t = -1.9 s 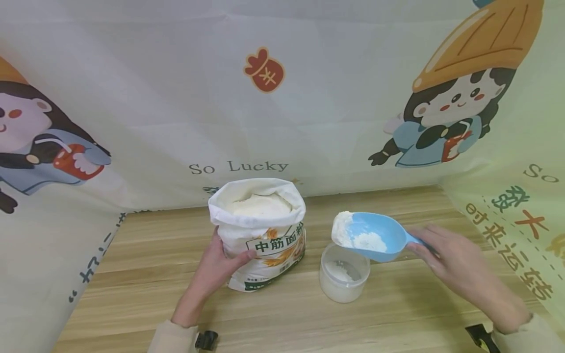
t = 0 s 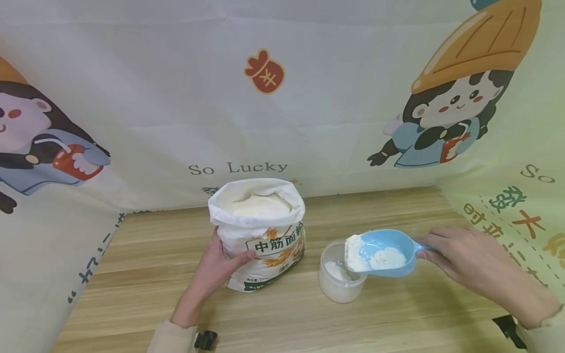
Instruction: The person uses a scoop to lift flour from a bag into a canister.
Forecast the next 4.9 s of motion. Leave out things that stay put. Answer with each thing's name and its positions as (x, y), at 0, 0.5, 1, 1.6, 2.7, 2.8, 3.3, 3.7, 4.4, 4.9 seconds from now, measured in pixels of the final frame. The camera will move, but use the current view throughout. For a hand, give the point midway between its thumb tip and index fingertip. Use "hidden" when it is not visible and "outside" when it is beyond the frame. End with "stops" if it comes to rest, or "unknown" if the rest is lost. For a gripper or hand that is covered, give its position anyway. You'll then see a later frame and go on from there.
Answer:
blue plastic scoop: (391, 252) (390, 251) (388, 251) (385, 249) (381, 249) (381, 249) (380, 249) (378, 250) (372, 250) (371, 248)
right hand: (400, 243) (395, 242) (397, 244) (393, 239) (384, 239) (384, 238) (382, 239) (380, 238) (379, 237) (381, 233)

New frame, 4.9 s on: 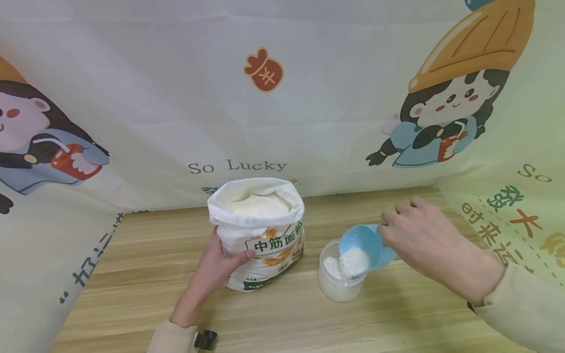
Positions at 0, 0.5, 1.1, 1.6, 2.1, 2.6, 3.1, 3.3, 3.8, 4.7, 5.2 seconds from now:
blue plastic scoop: (370, 247) (367, 246) (378, 242) (371, 218) (346, 201) (317, 193) (297, 194) (293, 194) (291, 201) (282, 206) (275, 204)
right hand: (380, 231) (379, 232) (389, 235) (388, 216) (365, 201) (339, 192) (320, 190) (313, 190) (305, 193) (300, 194) (290, 198)

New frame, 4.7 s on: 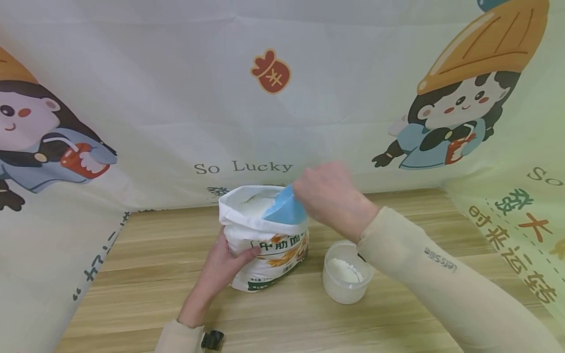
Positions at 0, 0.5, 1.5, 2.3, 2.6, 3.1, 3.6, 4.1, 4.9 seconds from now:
blue plastic scoop: (288, 207) (281, 205) (273, 202) (275, 202) (277, 199) (279, 198) (281, 197) (283, 196) (295, 189)
right hand: (306, 196) (296, 199) (279, 204) (283, 203) (285, 200) (291, 197) (293, 196) (297, 194) (311, 190)

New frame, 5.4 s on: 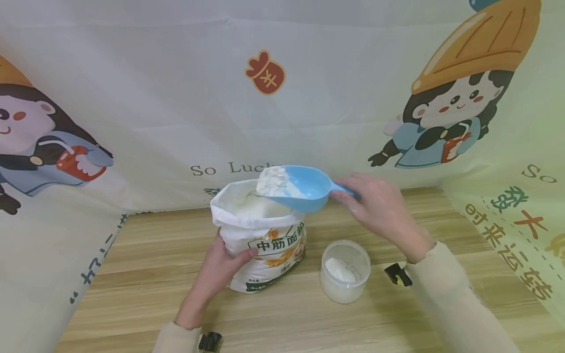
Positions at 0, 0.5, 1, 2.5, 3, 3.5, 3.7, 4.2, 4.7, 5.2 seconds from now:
blue plastic scoop: (306, 187) (333, 188) (351, 197) (392, 243) (393, 248) (392, 249) (391, 250) stops
right hand: (321, 190) (346, 193) (363, 202) (400, 239) (403, 243) (401, 242) (401, 242) (398, 243) (397, 242) (393, 240)

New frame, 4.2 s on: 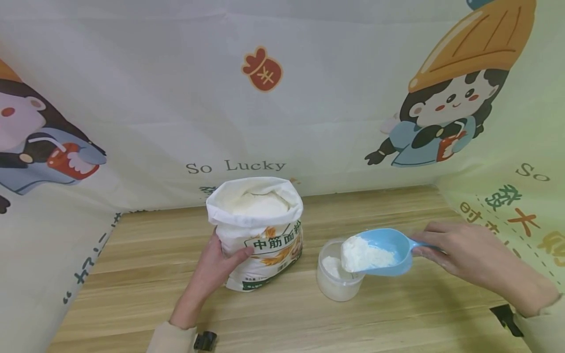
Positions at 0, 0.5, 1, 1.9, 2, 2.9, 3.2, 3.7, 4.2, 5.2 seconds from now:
blue plastic scoop: (388, 251) (387, 250) (384, 250) (381, 249) (381, 249) (376, 247) (375, 247) (372, 246) (366, 248) (374, 248)
right hand: (395, 241) (393, 241) (389, 239) (386, 239) (385, 238) (379, 237) (378, 237) (372, 238) (368, 238) (383, 240)

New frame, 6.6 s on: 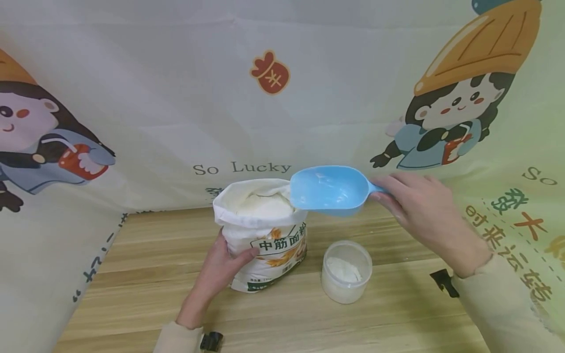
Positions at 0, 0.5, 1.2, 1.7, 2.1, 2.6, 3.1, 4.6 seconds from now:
blue plastic scoop: (339, 189) (319, 178) (296, 187) (292, 194) (291, 201) (285, 204) (280, 206) (274, 207)
right hand: (358, 191) (336, 173) (307, 178) (304, 182) (303, 184) (293, 187) (286, 193) (277, 201)

